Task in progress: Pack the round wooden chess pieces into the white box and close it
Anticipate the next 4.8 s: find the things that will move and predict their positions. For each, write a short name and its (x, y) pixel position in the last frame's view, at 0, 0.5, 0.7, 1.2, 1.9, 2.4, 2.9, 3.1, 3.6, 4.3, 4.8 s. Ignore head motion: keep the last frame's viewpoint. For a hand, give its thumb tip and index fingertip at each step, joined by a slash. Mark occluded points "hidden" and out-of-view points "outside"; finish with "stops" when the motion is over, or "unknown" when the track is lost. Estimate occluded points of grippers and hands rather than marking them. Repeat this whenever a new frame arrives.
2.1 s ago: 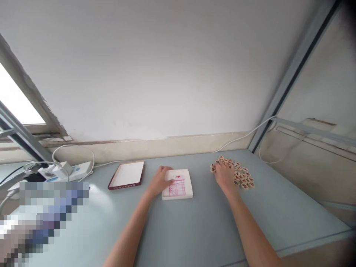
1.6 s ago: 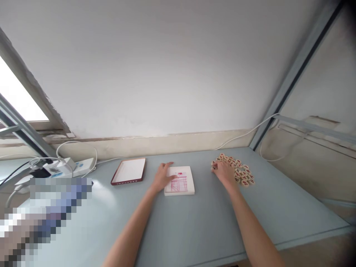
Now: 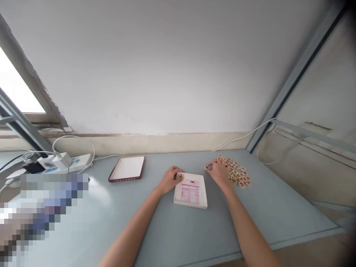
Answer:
round wooden chess piece: (207, 168) (184, 178) (184, 177) (184, 175) stops
round wooden chess piece: hidden hidden hidden hidden (219, 173) (191, 177) (189, 178) (188, 175) stops
round wooden chess piece: hidden hidden hidden hidden hidden hidden hidden hidden (212, 171) (196, 173) (194, 175)
left hand: (183, 177)/(185, 175) (183, 176)/(185, 175) (184, 177)/(185, 175) (186, 179)/(184, 175) (185, 181)/(184, 175) (185, 181)/(183, 176) (184, 179)/(184, 176) (181, 173)/(182, 173) (179, 173)/(179, 175) (176, 170)/(176, 173) (176, 170)/(176, 173)
right hand: (207, 167)/(209, 167) (185, 181)/(186, 177) (187, 179)/(186, 177) (190, 177)/(189, 177) (221, 174)/(220, 172) (196, 181)/(191, 178) (197, 176)/(198, 178) (215, 168)/(213, 165) (214, 169)/(214, 170) (195, 174)/(195, 171) (222, 171)/(222, 166)

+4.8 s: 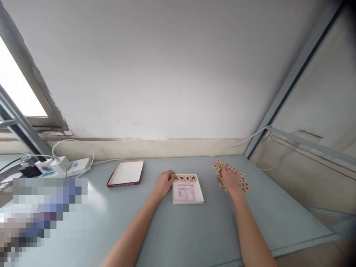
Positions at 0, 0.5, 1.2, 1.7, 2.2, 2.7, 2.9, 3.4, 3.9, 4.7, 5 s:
round wooden chess piece: (220, 182) (180, 182) (175, 181) stops
round wooden chess piece: hidden hidden hidden (216, 172) (184, 181) (181, 182) stops
round wooden chess piece: hidden hidden hidden hidden hidden hidden hidden (208, 170) (190, 179) (187, 181) (186, 179)
left hand: (175, 173)/(175, 175) (175, 171)/(175, 175) (179, 183)/(177, 171) (178, 184)/(177, 173) (178, 175)/(176, 172) (179, 182)/(176, 173) (179, 182)/(175, 173) (179, 182)/(175, 173) (176, 174)/(175, 174) (175, 174)/(174, 168) (173, 174)/(174, 173)
right hand: (221, 174)/(220, 169) (184, 181)/(181, 173) (184, 181)/(183, 182) (216, 172)/(219, 170) (186, 184)/(184, 179) (184, 184)/(184, 186) (199, 172)/(196, 171) (209, 170)/(210, 170) (193, 182)/(190, 179) (191, 182)/(190, 183) (218, 179)/(216, 175)

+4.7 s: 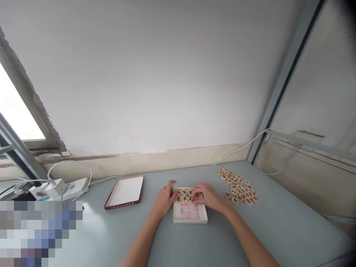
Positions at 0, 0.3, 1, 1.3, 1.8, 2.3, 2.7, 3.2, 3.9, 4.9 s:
round wooden chess piece: (228, 195) (226, 196) (195, 197) (195, 194) stops
round wooden chess piece: hidden hidden hidden (235, 199) (235, 200) (232, 204) (181, 201) (177, 205) stops
round wooden chess piece: hidden hidden hidden hidden hidden hidden hidden hidden (240, 200) (185, 204)
left hand: (177, 190)/(176, 184) (175, 190)/(177, 189) stops
right hand: (195, 199)/(194, 199) (224, 192)/(221, 187) (197, 201)/(196, 196) (197, 196)/(198, 194) (235, 200)/(231, 197) (232, 204)/(230, 202) (183, 209)/(180, 203) (181, 209)/(182, 209) (242, 203)/(241, 200) (188, 211)/(183, 205)

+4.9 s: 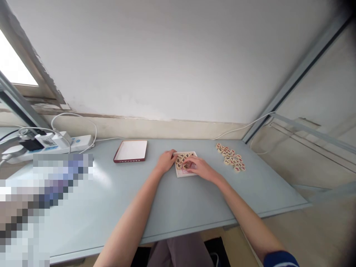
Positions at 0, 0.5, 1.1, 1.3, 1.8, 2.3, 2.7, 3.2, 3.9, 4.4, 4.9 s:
round wooden chess piece: hidden hidden (225, 165) (217, 168) (194, 164) (190, 165) stops
round wooden chess piece: hidden hidden hidden hidden hidden hidden hidden (224, 161) (196, 164) stops
round wooden chess piece: hidden hidden hidden hidden hidden hidden hidden hidden hidden (230, 161) (210, 162)
right hand: (188, 169)/(185, 165) (191, 164)/(192, 166) (228, 167)/(228, 167) (219, 168)/(219, 168) (196, 168)/(194, 167) (195, 165)/(193, 166) (202, 158)/(200, 159) (226, 162)/(224, 162) (196, 166)/(197, 167) (229, 157)/(229, 157) (212, 162)/(213, 162)

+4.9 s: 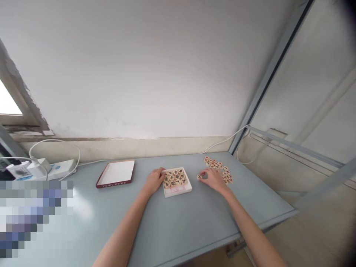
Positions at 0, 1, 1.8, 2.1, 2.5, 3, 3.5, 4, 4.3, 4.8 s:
round wooden chess piece: (199, 177) (168, 190) stops
round wooden chess piece: hidden hidden hidden hidden (212, 169) (211, 170) (176, 185) (174, 190) stops
right hand: (201, 177)/(202, 176) (169, 192)/(167, 189) (171, 188)/(177, 195) (194, 170)/(193, 168) (212, 170)/(211, 170) (209, 170)/(209, 169) (178, 190)/(173, 186) (177, 190)/(179, 193) (194, 170)/(193, 170) (205, 171)/(201, 169)

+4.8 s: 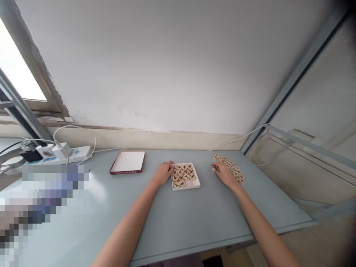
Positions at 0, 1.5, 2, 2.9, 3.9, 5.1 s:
round wooden chess piece: (214, 168) (188, 182) stops
round wooden chess piece: hidden (222, 170) (219, 169) (194, 182) hidden (195, 182)
round wooden chess piece: hidden hidden hidden (223, 172) (176, 166) (175, 167)
right hand: (214, 169)/(210, 166) (224, 171)/(221, 170) (219, 169)/(219, 168) (197, 182)/(197, 184) (175, 167)/(175, 166) (215, 161)/(212, 160)

